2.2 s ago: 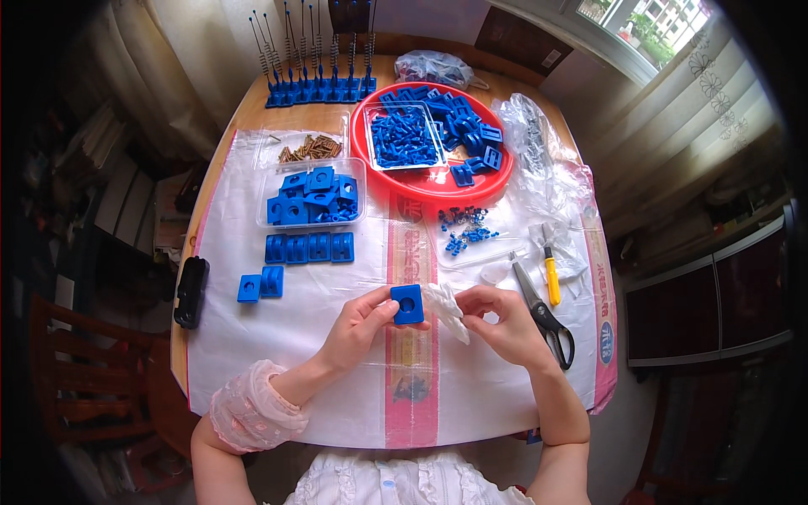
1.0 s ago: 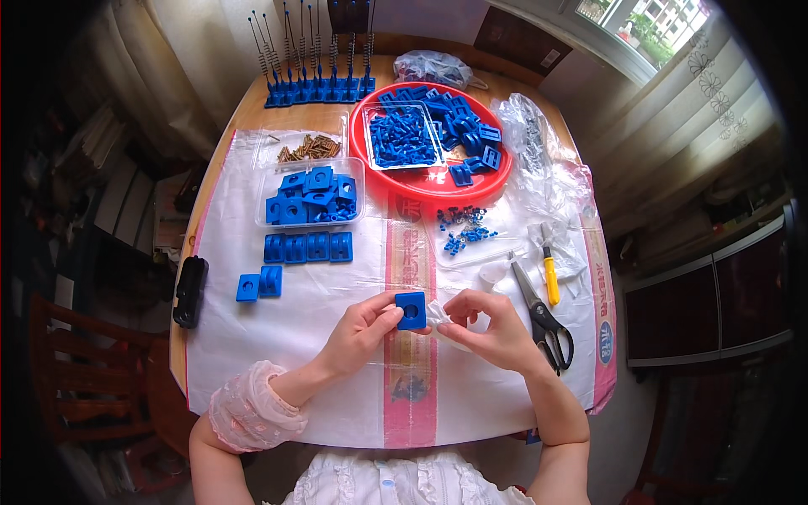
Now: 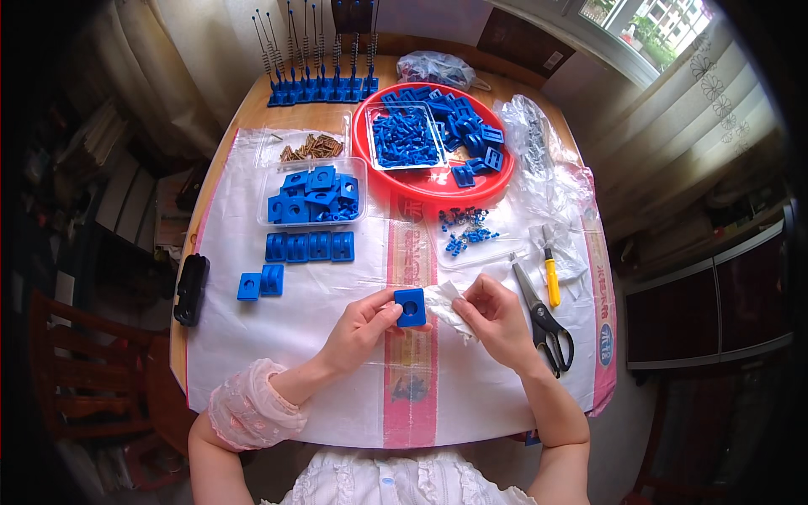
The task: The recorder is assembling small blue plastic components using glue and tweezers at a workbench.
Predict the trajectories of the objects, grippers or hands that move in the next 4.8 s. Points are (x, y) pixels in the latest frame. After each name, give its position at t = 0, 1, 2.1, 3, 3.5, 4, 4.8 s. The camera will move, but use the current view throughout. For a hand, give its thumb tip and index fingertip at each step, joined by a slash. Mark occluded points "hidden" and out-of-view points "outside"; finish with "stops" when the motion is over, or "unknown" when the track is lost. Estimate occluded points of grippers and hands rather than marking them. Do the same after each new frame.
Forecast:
blue square plastic part with round hole: (409, 307) (409, 307) (407, 307) (386, 283) (383, 279) (375, 271) (387, 280)
crumpled white tissue: (447, 309) (446, 330) (464, 308) (395, 376) (448, 294) (366, 382) (436, 296)
left hand: (399, 306)/(418, 296) (399, 307)/(417, 297) (399, 306)/(417, 297) (374, 281)/(395, 276) (371, 280)/(392, 270) (361, 269)/(385, 263) (374, 279)/(397, 274)
right hand: (456, 304)/(468, 307) (456, 323)/(441, 309) (462, 309)/(467, 295) (410, 378)/(408, 370) (449, 309)/(449, 300) (393, 416)/(373, 401) (453, 323)/(437, 303)

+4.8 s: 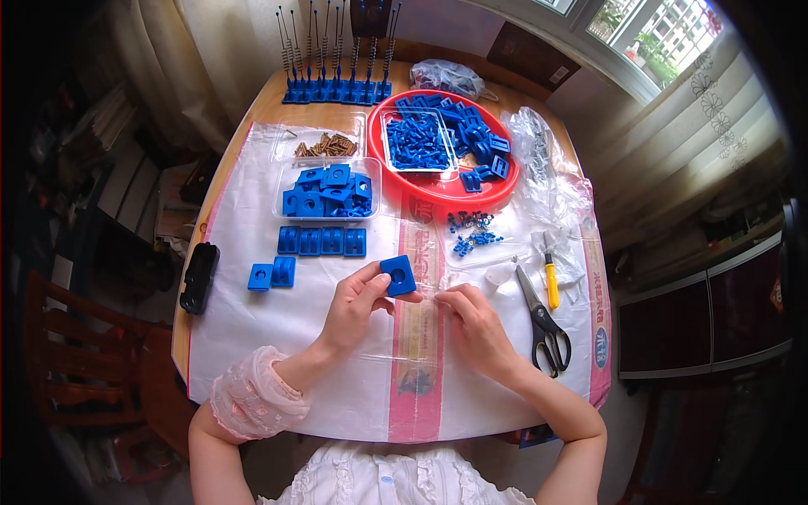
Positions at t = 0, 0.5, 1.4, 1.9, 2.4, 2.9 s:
blue square plastic part with round hole: (398, 275) (411, 293) (421, 315) stops
crumpled white tissue: (442, 293) (461, 302) (496, 316) stops
left hand: (385, 273)/(407, 270) (402, 290)/(421, 287) (414, 314)/(429, 301) (416, 318)/(433, 306) stops
right hand: (457, 320)/(443, 300) (475, 331)/(466, 317) (432, 317)/(422, 296) (433, 319)/(424, 299) (434, 315)/(425, 298) (435, 312)/(426, 295)

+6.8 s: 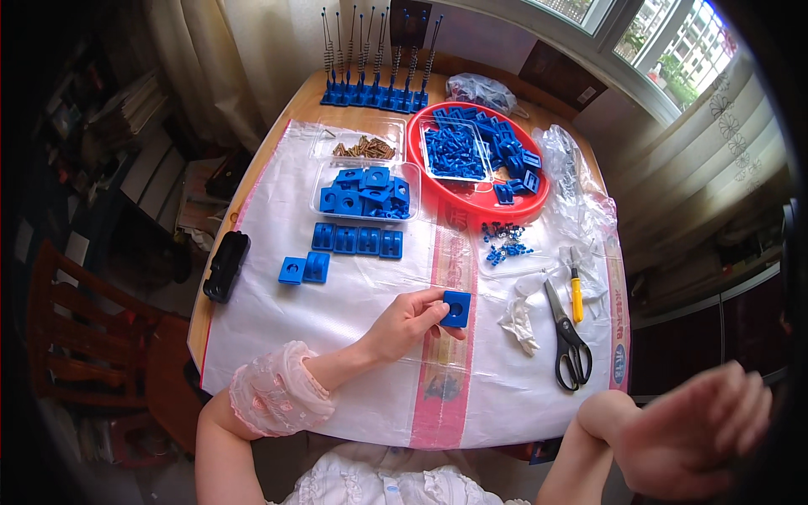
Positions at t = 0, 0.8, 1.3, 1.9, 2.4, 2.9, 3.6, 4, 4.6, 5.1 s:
blue square plastic part with round hole: (456, 309) (459, 319) (458, 320) (460, 318) (460, 320) (460, 321) stops
left hand: (445, 305)/(461, 301) (452, 320)/(467, 305) (452, 319)/(469, 311) (455, 318)/(471, 307) (452, 321)/(468, 310) stops

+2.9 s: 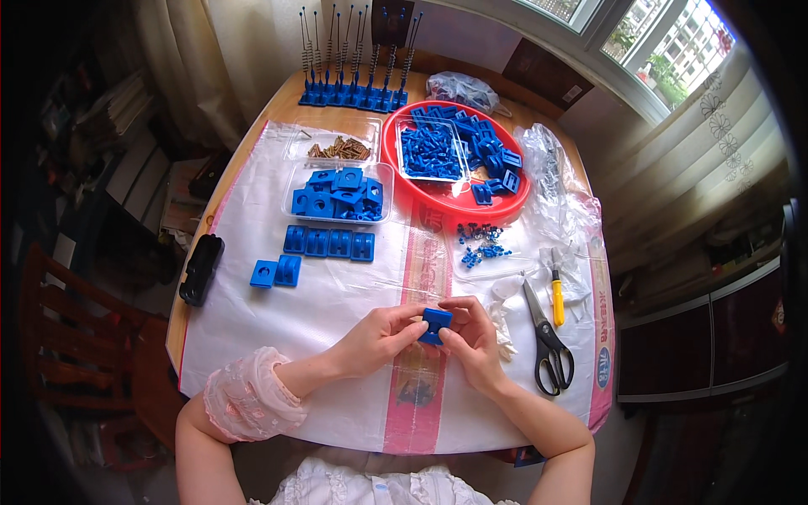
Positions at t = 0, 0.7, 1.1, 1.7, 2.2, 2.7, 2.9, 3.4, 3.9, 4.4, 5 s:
left hand: (426, 327)/(443, 316) (426, 328)/(442, 316) (426, 327)/(443, 316) (427, 329)/(445, 318) (427, 331)/(443, 318) (428, 331)/(444, 320) (427, 331)/(444, 321) (428, 341)/(443, 318) (427, 345)/(444, 323) stops
right hand: (443, 331)/(445, 304) (443, 332)/(444, 304) (445, 330)/(444, 306) (448, 325)/(445, 309) (446, 327)/(445, 311) (445, 327)/(444, 313) (446, 327)/(443, 311) (447, 326)/(444, 311) (440, 333)/(436, 312) (443, 334)/(435, 320) (444, 334)/(436, 321)

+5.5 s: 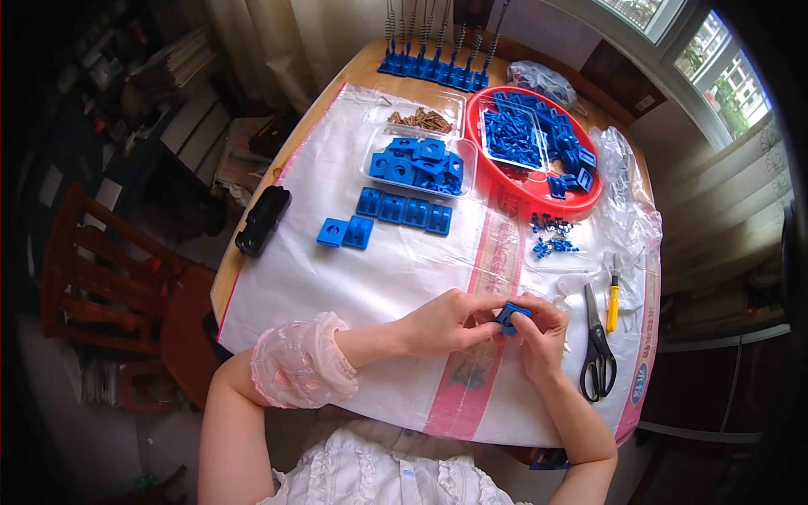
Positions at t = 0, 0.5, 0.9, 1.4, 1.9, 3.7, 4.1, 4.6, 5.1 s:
blue square plastic part with round hole: (511, 318) (515, 316) (515, 316) (513, 318) (505, 307) (496, 310) stops
left hand: (495, 329)/(518, 301) (500, 328)/(520, 300) (497, 329)/(516, 304) (496, 331)/(520, 300) (493, 321)/(512, 296) (488, 300)/(500, 302) (489, 298)/(501, 303) unknown
right hand: (512, 315)/(510, 302) (519, 313)/(515, 300) (518, 315)/(515, 303) (515, 317)/(511, 301) (518, 311)/(515, 286) (508, 315)/(508, 294) stops

